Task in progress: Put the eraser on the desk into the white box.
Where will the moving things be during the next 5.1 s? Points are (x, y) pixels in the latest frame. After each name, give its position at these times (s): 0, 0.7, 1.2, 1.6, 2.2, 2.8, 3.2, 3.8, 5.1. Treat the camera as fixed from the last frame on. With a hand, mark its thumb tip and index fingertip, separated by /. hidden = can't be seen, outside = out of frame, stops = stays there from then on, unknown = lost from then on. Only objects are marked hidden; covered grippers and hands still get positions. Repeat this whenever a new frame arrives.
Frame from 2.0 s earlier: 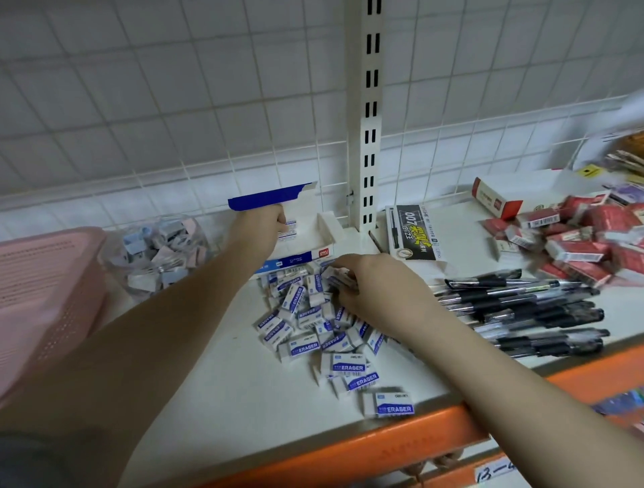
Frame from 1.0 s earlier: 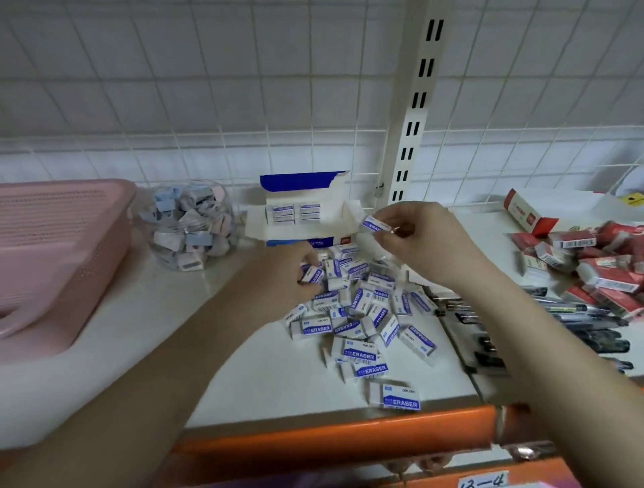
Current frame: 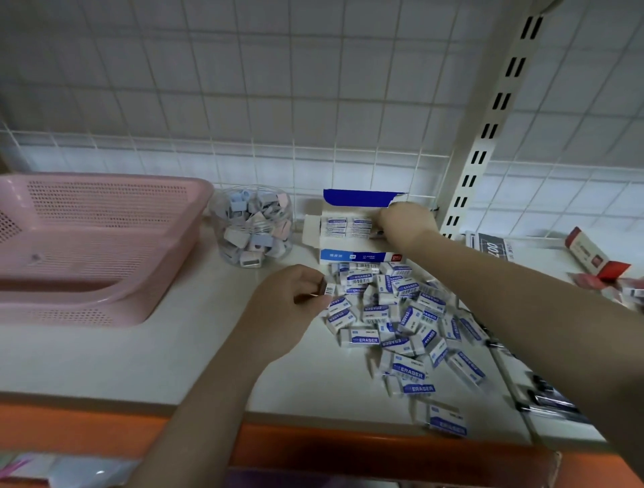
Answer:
white eraser with blue sleeve: (329, 290) (368, 231) (397, 222) (394, 226) (389, 232) (391, 234) hidden hidden hidden
white eraser with blue sleeve: hidden hidden (461, 334) (468, 364) (460, 339) (444, 276) (406, 228) (388, 220) (391, 231)
white eraser with blue sleeve: hidden hidden hidden hidden (351, 276) (359, 270) (347, 269) (312, 278) (333, 230)
left hand: (329, 295)/(328, 285) (360, 230)/(363, 221) (392, 219)/(396, 212) (370, 220)/(380, 220) (373, 218)/(384, 222) (366, 281)/(364, 258) (345, 271)/(348, 254) (314, 282)/(315, 274) (326, 238)/(326, 231)
right hand: (403, 221)/(391, 223) (415, 283)/(406, 278) (437, 327)/(429, 310) (430, 358)/(419, 315) (451, 350)/(444, 332) (443, 274)/(430, 259) (408, 227)/(408, 222) (397, 219)/(385, 215) (391, 291)/(369, 274)

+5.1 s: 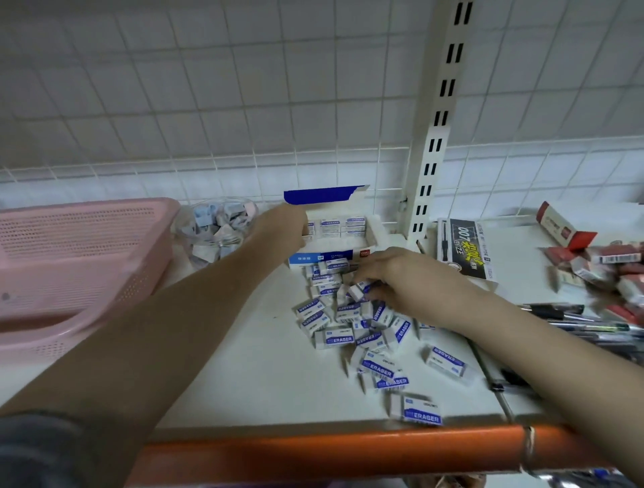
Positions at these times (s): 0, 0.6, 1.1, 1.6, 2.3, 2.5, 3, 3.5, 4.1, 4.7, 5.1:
white eraser with blue sleeve: (358, 290) (404, 269) (384, 258) (311, 234) (302, 236) (302, 238) (302, 238) (302, 238) hidden hidden hidden
white eraser with blue sleeve: (308, 308) (308, 308) (315, 307) (304, 320) (279, 304) (272, 286) (292, 291) (293, 264) (307, 235) hidden hidden
white eraser with blue sleeve: hidden hidden hidden (344, 314) (344, 314) (344, 314) (341, 314) (358, 291) (380, 295) (396, 263) (350, 233)
white eraser with blue sleeve: (315, 322) (315, 322) (315, 322) (315, 322) (315, 322) (315, 322) (315, 322) (315, 322) (315, 322) (315, 322) (304, 330)
left hand: (300, 241)/(300, 234) (311, 237)/(315, 240) (322, 308)/(318, 287) (323, 328)/(321, 307) (290, 310)/(294, 293) (273, 295)/(280, 269) (298, 305)/(295, 280) (299, 273)/(294, 257) (292, 235)/(296, 230) (318, 253)/(317, 251) (320, 339)/(316, 315)
right hand: (362, 288)/(341, 273) (401, 281)/(394, 265) (376, 266)/(380, 257) (314, 239)/(309, 232) (316, 238)/(313, 241) (330, 272)/(322, 272) (344, 321)/(336, 304) (363, 300)/(352, 281) (383, 304)/(375, 285) (399, 272)/(401, 256) (350, 236)/(351, 233)

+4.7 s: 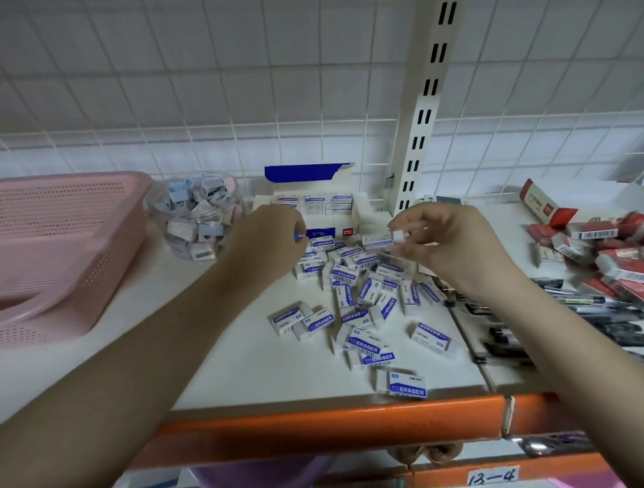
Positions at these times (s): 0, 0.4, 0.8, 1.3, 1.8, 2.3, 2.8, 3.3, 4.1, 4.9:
white eraser with blue sleeve: (382, 239) (336, 209) (321, 205) (316, 206) (311, 207) hidden hidden hidden hidden hidden
white eraser with blue sleeve: (289, 318) (290, 308) (285, 313) (266, 285) (262, 261) (313, 204) (317, 203) hidden hidden hidden
white eraser with blue sleeve: hidden hidden hidden hidden hidden hidden (369, 281) (419, 252) (361, 218) (314, 203)
white eraser with blue sleeve: hidden hidden hidden hidden hidden hidden hidden (306, 258) (312, 258) (267, 271)
left hand: (303, 230)/(301, 228) (305, 318)/(301, 294) (279, 318)/(298, 296) (267, 287)/(274, 273) (266, 264)/(269, 252) (312, 208)/(319, 185) (334, 204)/(322, 198) (318, 204)/(322, 205) (321, 272)/(314, 245) (261, 271)/(268, 263)
right hand: (386, 248)/(388, 232) (335, 212)/(336, 210) (317, 213)/(315, 208) (309, 216)/(307, 210) (318, 212)/(315, 213) (365, 273)/(354, 269) (378, 301)/(348, 295) (411, 248)/(410, 232) (353, 223)/(365, 210) (321, 200)/(313, 193)

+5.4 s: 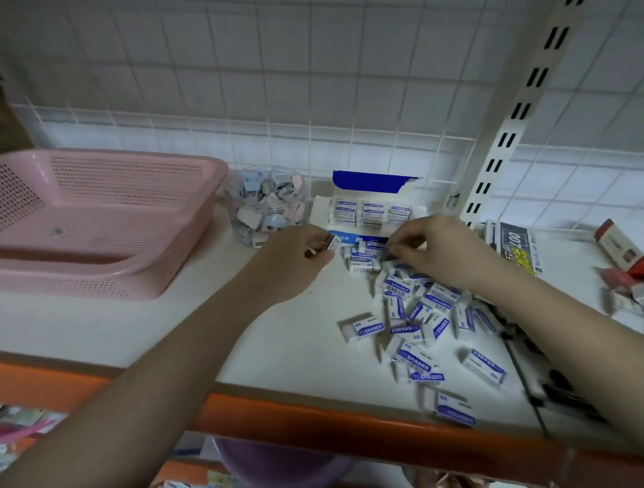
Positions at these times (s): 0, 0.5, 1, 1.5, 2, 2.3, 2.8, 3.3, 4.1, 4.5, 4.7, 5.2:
white eraser with blue sleeve: (333, 244) (382, 217) (398, 221) (400, 223) (403, 225) hidden hidden hidden hidden hidden hidden hidden
white eraser with blue sleeve: hidden (414, 279) (482, 303) (489, 304) (478, 286) (453, 241) (400, 212) (398, 213) hidden hidden hidden hidden
white eraser with blue sleeve: hidden hidden hidden hidden (380, 249) (378, 251) (339, 258) (318, 259) (401, 215) (405, 213) (398, 216) hidden
white eraser with blue sleeve: hidden hidden hidden hidden hidden hidden hidden hidden (452, 283) (472, 299) (494, 301) (531, 296)
left hand: (333, 248)/(338, 237) (380, 223)/(383, 212) (400, 224)/(406, 207) (387, 220)/(396, 220) (377, 246)/(383, 238) (378, 257)/(373, 242) (337, 262)/(337, 251) (316, 260)/(318, 252) (400, 218)/(399, 210) (400, 210)/(400, 201) (389, 210)/(390, 209) (398, 233)/(404, 237)
right hand: (392, 245)/(384, 250) (404, 281)/(413, 277) (467, 307)/(478, 310) (474, 304)/(488, 308) (473, 300)/(468, 276) (435, 246)/(436, 231) (412, 215)/(401, 205) (410, 221)/(400, 226) (434, 287)/(430, 268) (472, 306)/(464, 279) (493, 312)/(486, 280) (508, 303)/(523, 273)

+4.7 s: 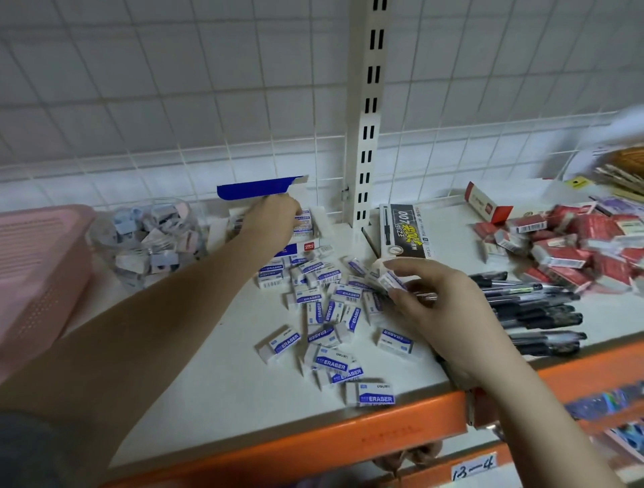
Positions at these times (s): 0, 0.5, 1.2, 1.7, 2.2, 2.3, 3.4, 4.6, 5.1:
white eraser with blue sleeve: (388, 280) (411, 267) (348, 229) (260, 234) (247, 238) (246, 238) hidden hidden hidden
white eraser with blue sleeve: (271, 277) (272, 280) (275, 284) (238, 295) (185, 303) (182, 300) (249, 232) (245, 241) hidden
white eraser with blue sleeve: hidden hidden hidden hidden hidden hidden (332, 327) (331, 278) (244, 233)
white eraser with blue sleeve: hidden hidden hidden (262, 281) (262, 281) (262, 281) (262, 281) (261, 287) (203, 297)
left hand: (290, 217)/(291, 215) (298, 238)/(306, 240) (275, 279)/(279, 274) (248, 296)/(253, 286) (190, 302)/(195, 295) (188, 300)/(195, 296) (250, 236)/(255, 225) (270, 288)/(267, 274) (211, 293)/(211, 288)
right hand: (390, 290)/(378, 263) (397, 278)/(399, 250) (345, 228)/(337, 223) (260, 234)/(258, 226) (255, 237)/(251, 237) (253, 237)/(251, 238) (321, 340)/(315, 324) (332, 280)/(339, 271) (255, 225)/(250, 219)

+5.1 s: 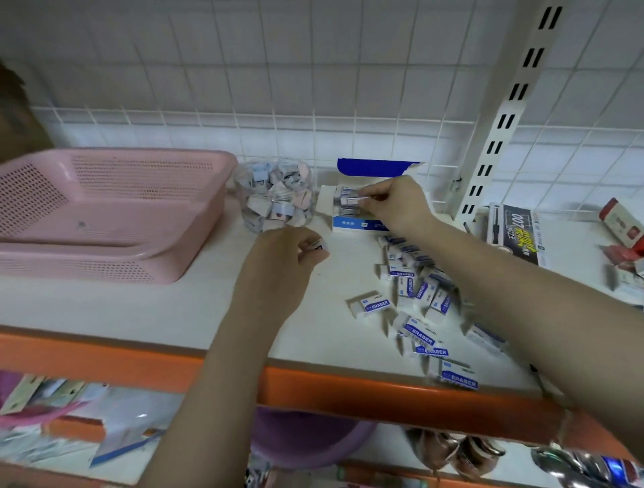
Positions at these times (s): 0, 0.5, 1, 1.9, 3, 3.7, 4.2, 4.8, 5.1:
white eraser with blue sleeve: (316, 244) (290, 252) (322, 236) (384, 209) hidden hidden hidden hidden hidden
white eraser with blue sleeve: hidden hidden (395, 248) (482, 252) (388, 208) (379, 201) (375, 211) hidden hidden
white eraser with blue sleeve: (370, 305) (370, 305) (370, 305) (370, 305) (376, 298) (334, 282) (329, 259) (384, 202) (378, 201)
left hand: (320, 244)/(319, 241) (288, 238)/(297, 247) (323, 217)/(325, 227) (376, 213)/(378, 215) (383, 302)/(384, 280) (328, 283)/(339, 269) (325, 264)/(330, 243) (375, 204)/(383, 189) (369, 201)/(373, 196)
right hand: (362, 196)/(357, 190) (363, 197)/(356, 195) (400, 254)/(383, 231) (474, 257)/(471, 240) (394, 208)/(390, 196) (383, 203)/(381, 194) (378, 207)/(378, 199) (449, 270)/(432, 260) (458, 287)/(436, 256)

